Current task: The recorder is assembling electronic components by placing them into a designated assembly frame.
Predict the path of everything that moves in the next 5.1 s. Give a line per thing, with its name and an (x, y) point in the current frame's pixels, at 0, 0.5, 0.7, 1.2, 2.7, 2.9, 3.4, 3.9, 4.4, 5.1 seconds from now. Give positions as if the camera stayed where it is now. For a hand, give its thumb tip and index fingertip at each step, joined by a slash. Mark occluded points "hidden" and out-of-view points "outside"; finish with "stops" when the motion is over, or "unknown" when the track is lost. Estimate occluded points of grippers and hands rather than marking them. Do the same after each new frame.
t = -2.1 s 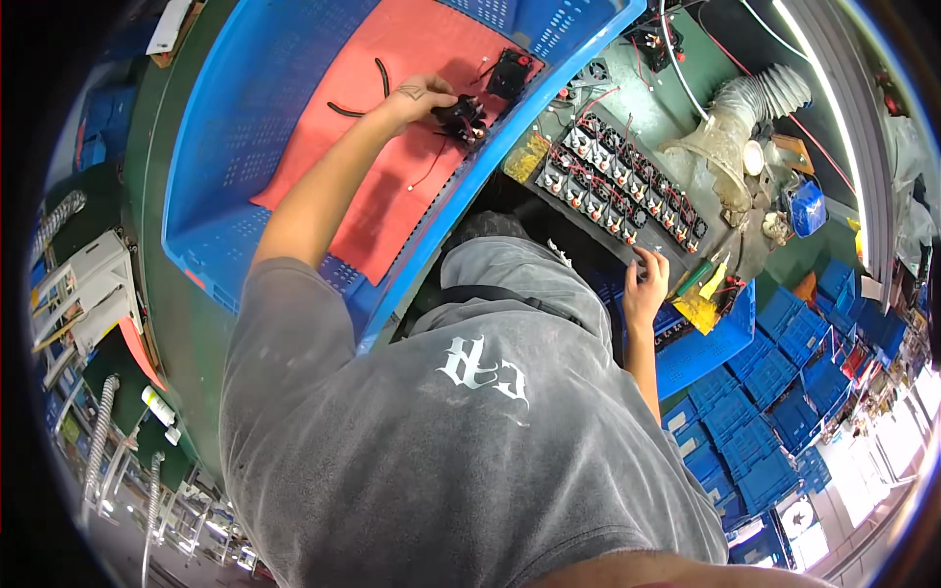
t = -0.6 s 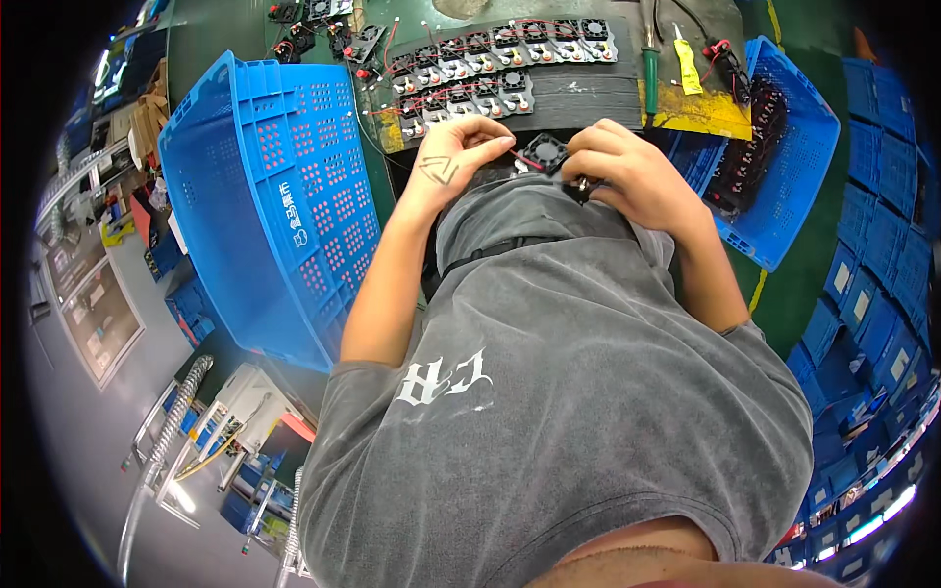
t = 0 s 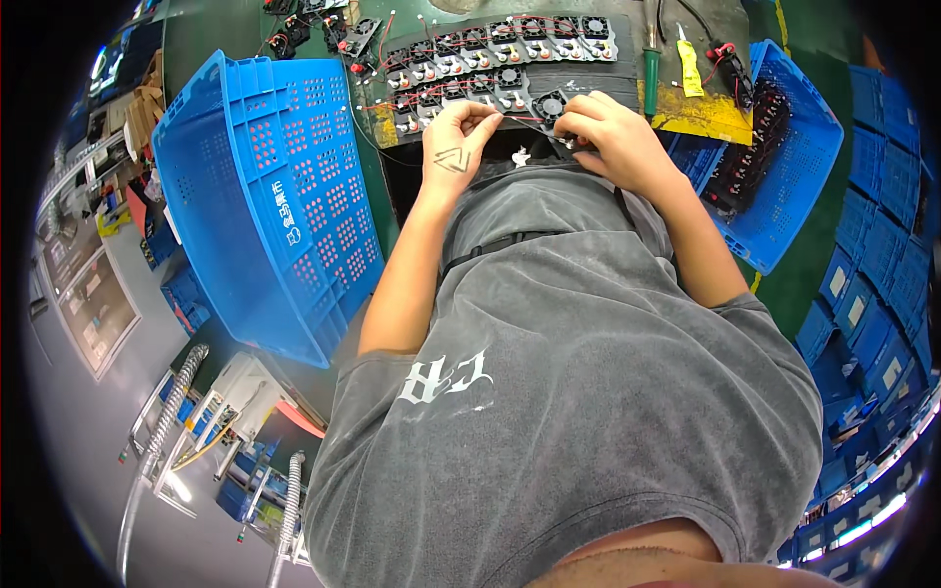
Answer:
black fan assembly with red wire: (556, 116) (558, 88) (552, 87) (548, 87) stops
left hand: (499, 116)/(495, 115) (465, 83)/(459, 78) (473, 83)/(466, 73) (476, 87)/(472, 80) (474, 75)/(468, 72) (477, 76)/(470, 73) (477, 84)/(473, 80) (443, 106)/(437, 94) (184, 271)/(178, 256) (291, 166)/(288, 156)
right hand: (582, 153)/(567, 131) (566, 116)/(555, 94) (563, 115)/(552, 93) (557, 112)/(544, 90) (553, 113)/(541, 91) unknown

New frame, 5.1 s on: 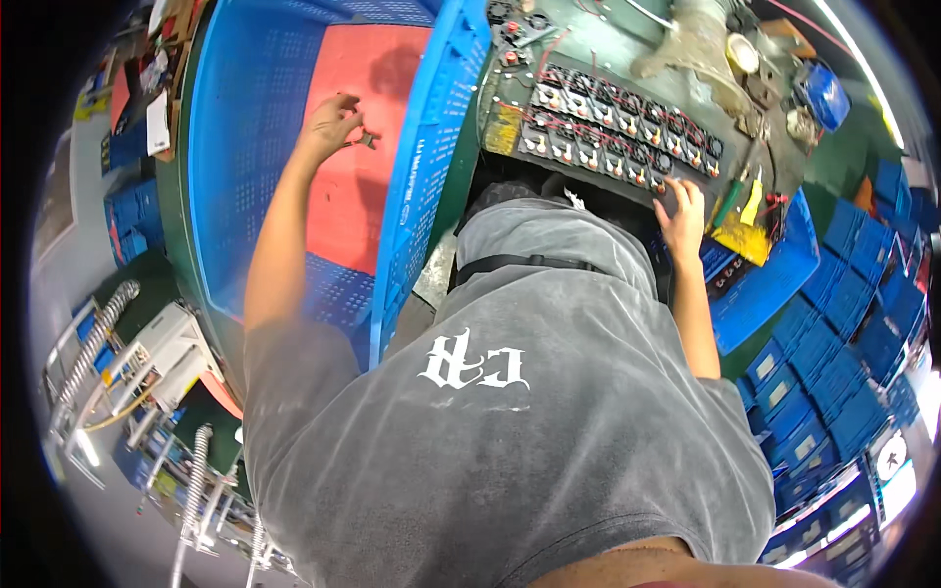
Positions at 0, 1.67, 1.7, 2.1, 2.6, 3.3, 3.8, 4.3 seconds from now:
black fan assembly with red wire: hidden (656, 263) (664, 258) (696, 217) (687, 191) (681, 183) stops
left hand: (364, 114)/(357, 100) (652, 211)/(641, 213) (661, 208)/(653, 212) (642, 204)/(635, 197) (627, 142)/(630, 130) (626, 136)/(621, 128) (623, 139)/(617, 132) (615, 142)/(609, 133)
right hand: (657, 202)/(668, 179) (661, 297)/(655, 277) (668, 294)/(663, 276) (679, 239)/(687, 221) (668, 210)/(676, 192) (661, 202)/(671, 182) stops

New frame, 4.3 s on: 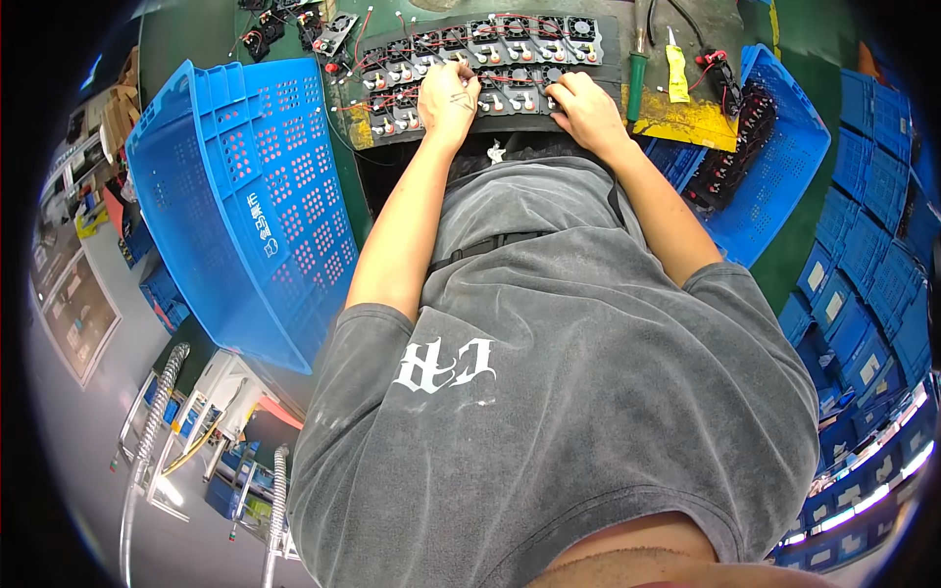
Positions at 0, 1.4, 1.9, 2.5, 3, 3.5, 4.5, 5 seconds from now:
black fan assembly with red wire: hidden hidden hidden (328, 79) (324, 72) (202, 155) (590, 150) (596, 124)
left hand: (475, 81)/(466, 75) (232, 44)/(228, 34) (179, 149)/(176, 145) (323, 138)/(284, 123) (332, 84)/(329, 77) (196, 170)/(196, 163) (542, 130)/(562, 108) (543, 108)/(545, 94)
right hand: (558, 116)/(549, 90) (568, 99)/(570, 79) (624, 106)/(629, 100) (595, 115)/(602, 113) (542, 96)/(546, 91) (515, 99)/(514, 91) (605, 196)/(595, 154) (614, 169)/(609, 133)

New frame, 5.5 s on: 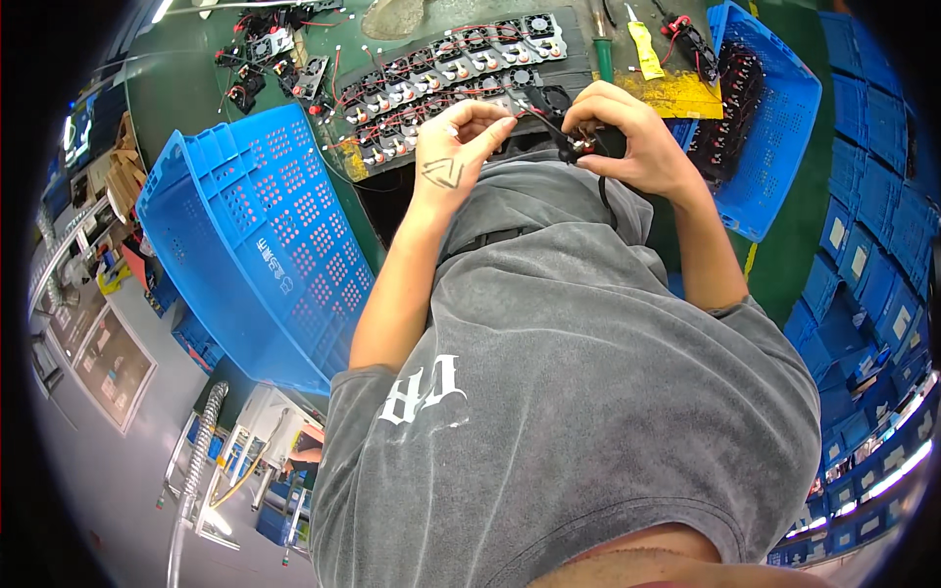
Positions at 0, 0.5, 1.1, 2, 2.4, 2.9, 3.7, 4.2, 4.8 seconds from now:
black fan assembly with red wire: (566, 122) (578, 99) (571, 92) (561, 79) (565, 78) (556, 84) stops
cutting pliers with dark handles: (278, 221) (278, 221) (278, 221) (278, 221) (278, 221) (278, 221) (278, 221) (278, 221) (163, 350)
left hand: (512, 121)/(510, 117) (505, 105)/(501, 100) (488, 112)/(482, 104) (477, 77)/(467, 72) (483, 80)/(472, 72) (384, 236)/(357, 212) (301, 349)/(281, 333) (302, 219)/(299, 215) (171, 368)/(195, 369)
right hand: (590, 161)/(573, 127) (599, 127)/(587, 103) (579, 123)/(573, 100) (570, 109)/(563, 86) (576, 108)/(565, 85) (555, 93)/(546, 70) (394, 176)/(378, 172) (453, 174)/(440, 167) (640, 125)/(641, 118)

